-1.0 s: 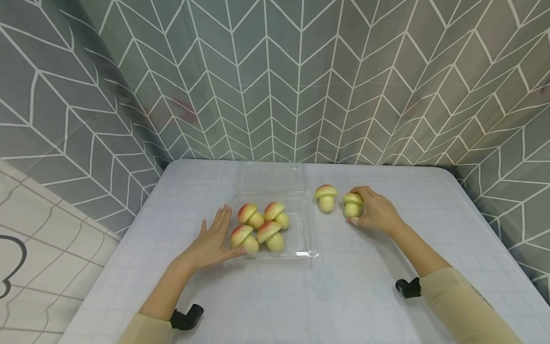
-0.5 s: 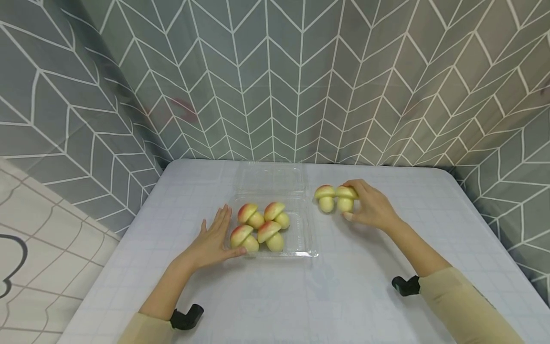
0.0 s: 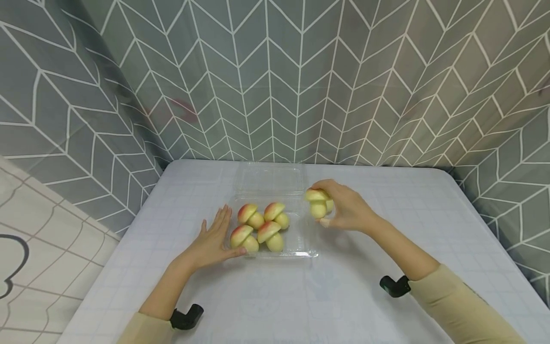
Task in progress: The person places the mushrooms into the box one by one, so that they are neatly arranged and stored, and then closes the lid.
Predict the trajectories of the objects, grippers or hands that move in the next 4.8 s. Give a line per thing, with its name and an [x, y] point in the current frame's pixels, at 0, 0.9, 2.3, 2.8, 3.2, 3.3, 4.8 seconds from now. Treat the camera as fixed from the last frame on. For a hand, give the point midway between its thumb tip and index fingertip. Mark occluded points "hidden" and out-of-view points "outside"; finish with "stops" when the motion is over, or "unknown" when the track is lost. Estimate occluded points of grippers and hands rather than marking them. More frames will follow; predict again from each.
yellow toy mushroom with red-tinged cap: [317, 203] [295, 229] [294, 236] stops
right hand: [315, 205] [292, 233] [299, 221] [315, 207] [324, 202] stops

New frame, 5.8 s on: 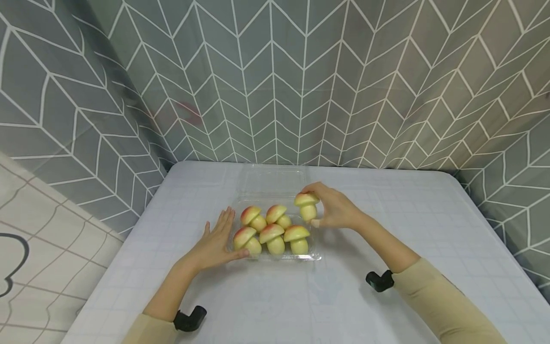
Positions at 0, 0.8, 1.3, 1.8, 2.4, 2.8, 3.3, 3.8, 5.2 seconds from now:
yellow toy mushroom with red-tinged cap: [307, 205] [297, 211] stops
clear plastic hinged box lid: [275, 182] [275, 182] [275, 182] [275, 182] [275, 182] [275, 182] [275, 182] [275, 182] [273, 163]
right hand: [305, 208] [296, 213] [295, 211] [290, 212] [290, 211] [291, 207] [299, 201] [301, 196] [317, 163]

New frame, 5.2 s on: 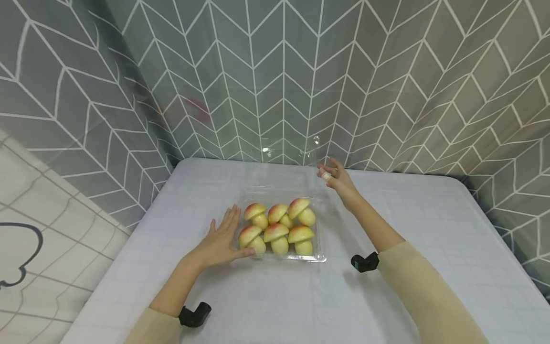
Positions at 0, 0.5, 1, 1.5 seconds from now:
clear plastic hinged box lid: [280, 162] [279, 176] [278, 223] [278, 223]
right hand: [325, 164] [324, 192] [329, 225] unknown

